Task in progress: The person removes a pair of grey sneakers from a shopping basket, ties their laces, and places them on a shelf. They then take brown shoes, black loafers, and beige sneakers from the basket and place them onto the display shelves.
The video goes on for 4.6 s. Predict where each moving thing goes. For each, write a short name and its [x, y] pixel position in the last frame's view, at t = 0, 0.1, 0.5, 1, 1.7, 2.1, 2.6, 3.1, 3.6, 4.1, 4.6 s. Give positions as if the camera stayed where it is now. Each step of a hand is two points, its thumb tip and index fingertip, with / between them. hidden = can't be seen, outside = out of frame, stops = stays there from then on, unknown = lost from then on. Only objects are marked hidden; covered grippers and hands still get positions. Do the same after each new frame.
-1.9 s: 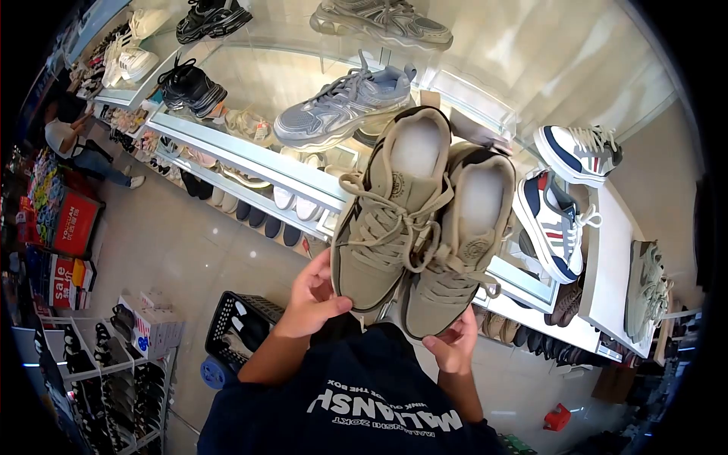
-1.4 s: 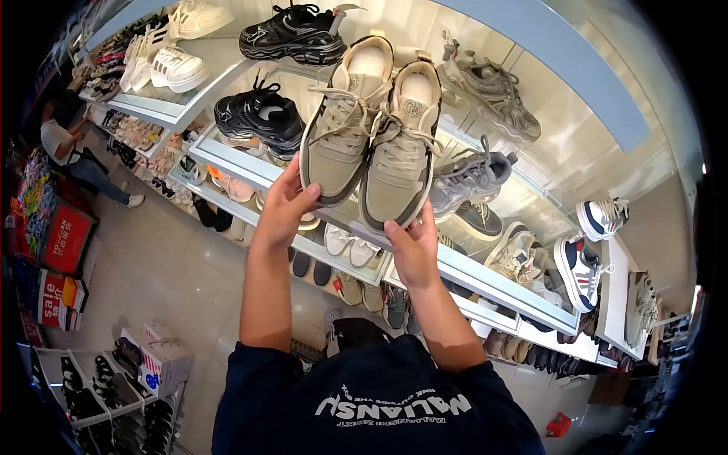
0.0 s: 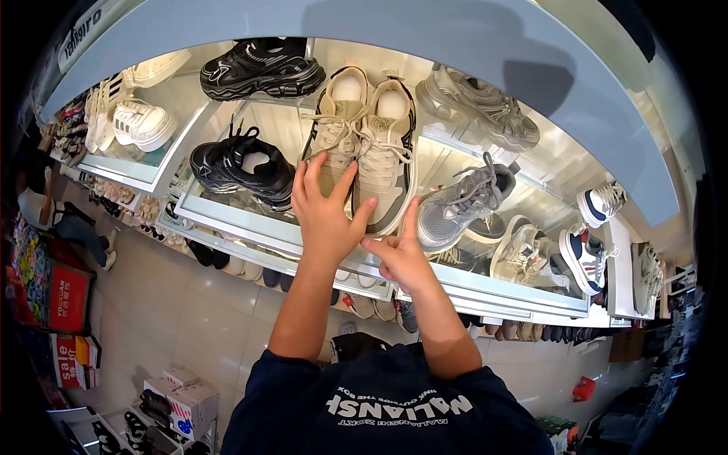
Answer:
grey-khaki lace-up sneaker: [336, 127] [338, 131] [342, 135] [355, 156] [355, 156] [355, 156] [355, 156] [355, 156] hidden hidden hidden
black shopping basket with red handle: [339, 401] [339, 401] [339, 401] [339, 401] [340, 419] [345, 434] [362, 440] [396, 429] [422, 425] [451, 437] [472, 428]
black leather loafer: [326, 403] [326, 403] [326, 403] [326, 403] [331, 414] [334, 430] [350, 436] [387, 426] [416, 426] [444, 437] [465, 428]
black leather loafer: [328, 389] [328, 389] [328, 389] [328, 389] [328, 397] [332, 412] [350, 419] [387, 410] [415, 412] [444, 424] [466, 417]
beige sneaker: hidden hidden hidden hidden [304, 414] [306, 416] [315, 418] [338, 420] [366, 428] [387, 436] [409, 434]
left hand: [370, 200]/[353, 169] [371, 199]/[355, 172] [367, 209]/[352, 189] [380, 350]/[372, 345] [391, 435]/[381, 437] [392, 434]/[383, 435] [408, 442]/[397, 440] [435, 437]/[428, 443] [458, 442]/[450, 444] [496, 433]/[486, 435] [502, 431]/[494, 435]
right hand: [368, 244]/[420, 207] [363, 270]/[407, 219] [371, 349]/[360, 319] [459, 369]/[447, 349] [480, 395]/[469, 383] [461, 430]/[450, 418] [478, 454]/[469, 444] [491, 454]/[482, 446] [542, 412]/[536, 405] [554, 407]/[550, 397] [558, 423]/[554, 417]

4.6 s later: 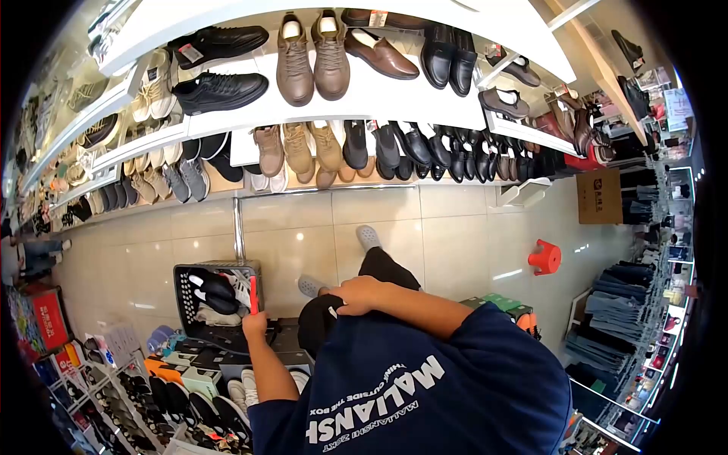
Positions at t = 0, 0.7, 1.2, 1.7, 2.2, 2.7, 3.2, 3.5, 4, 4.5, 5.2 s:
black shopping basket with red handle: [218, 301] [319, 292] [404, 287] [448, 265] [448, 265] [448, 265] [448, 265] [448, 265] [448, 265] [449, 263] [441, 267]
black leather loafer: [214, 300] [314, 292] [402, 291] [419, 271] [417, 271] [440, 276] [520, 190] [548, 132] [536, 106] stops
black leather loafer: [213, 284] [309, 276] [397, 276] [418, 256] [418, 253] [441, 253] [533, 176] [558, 131] [552, 110] stops
beige sneaker: [216, 317] [292, 316] [363, 308] [405, 291] [405, 291] [405, 291] [405, 291] [405, 291] [405, 291] [517, 246] [499, 273]
left hand: [265, 313]/[259, 317] [373, 295]/[365, 303] [463, 271]/[456, 272] [476, 264]/[475, 265] [436, 270]/[436, 274] [458, 281]/[453, 281] [532, 227]/[524, 220] [551, 165]/[546, 159] [542, 128]/[522, 123] [529, 224]/[522, 224] [531, 258]/[524, 264]
right hand: [339, 314]/[335, 298] [444, 226]/[439, 217] [477, 272]/[466, 266] [462, 263]/[451, 255] [438, 264]/[439, 252] [458, 260]/[451, 253] [545, 208]/[536, 191] [560, 160]/[555, 149] [553, 132]/[548, 129] [551, 140]/[552, 128] [547, 146]/[552, 132]

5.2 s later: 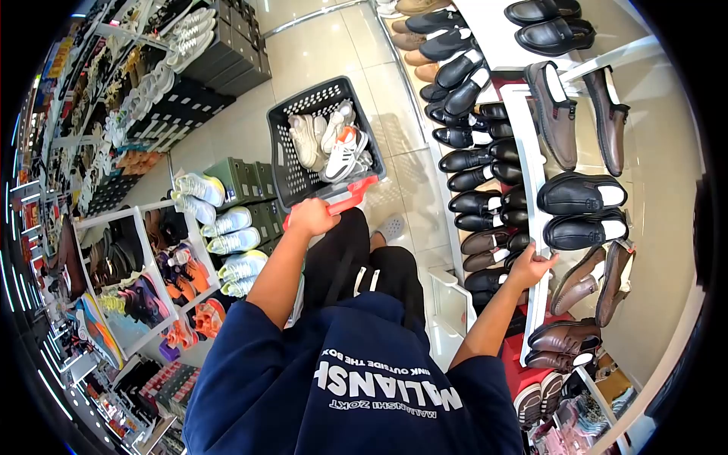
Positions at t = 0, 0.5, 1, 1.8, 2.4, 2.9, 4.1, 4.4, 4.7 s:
black shopping basket with red handle: [324, 139] [327, 142] [325, 141] [313, 123] [292, 81] [289, 61] [284, 12] outside outside
beige sneaker: [303, 141] [306, 137] [299, 133] [279, 115] [261, 74] [265, 50] [268, 4] outside outside
beige sneaker: [337, 125] [339, 126] [338, 124] [327, 112] [310, 80] [307, 66] [309, 20] [305, 8] [303, 1]
left hand: [336, 219]/[327, 215] [335, 219]/[327, 215] [332, 220]/[327, 212] [334, 197]/[325, 193] [305, 126]/[302, 132] [292, 96]/[288, 106] [271, 39]/[274, 49] [274, 17]/[279, 24] outside/[282, 0]
right hand: [533, 242]/[556, 254] [481, 239]/[503, 235] [355, 195]/[359, 185] [314, 157]/[329, 167] [294, 99]/[308, 110] [286, 77]/[298, 88] [275, 26]/[281, 34] [275, 2]/[281, 8] outside

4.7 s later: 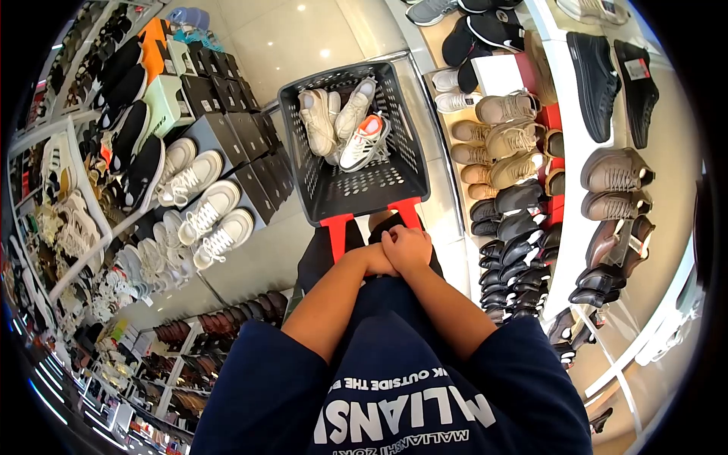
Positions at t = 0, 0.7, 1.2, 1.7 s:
beige sneaker: [316, 122] [315, 111] [318, 110] [319, 103]
beige sneaker: [355, 109] [346, 92] [354, 98] [357, 96]
left hand: [401, 276]/[410, 264] [318, 136]/[321, 154] [324, 131]/[327, 134] [317, 138]/[312, 137]
right hand: [386, 234]/[392, 237] [346, 96]/[361, 85] [356, 104]/[362, 98] [366, 104]/[371, 89]

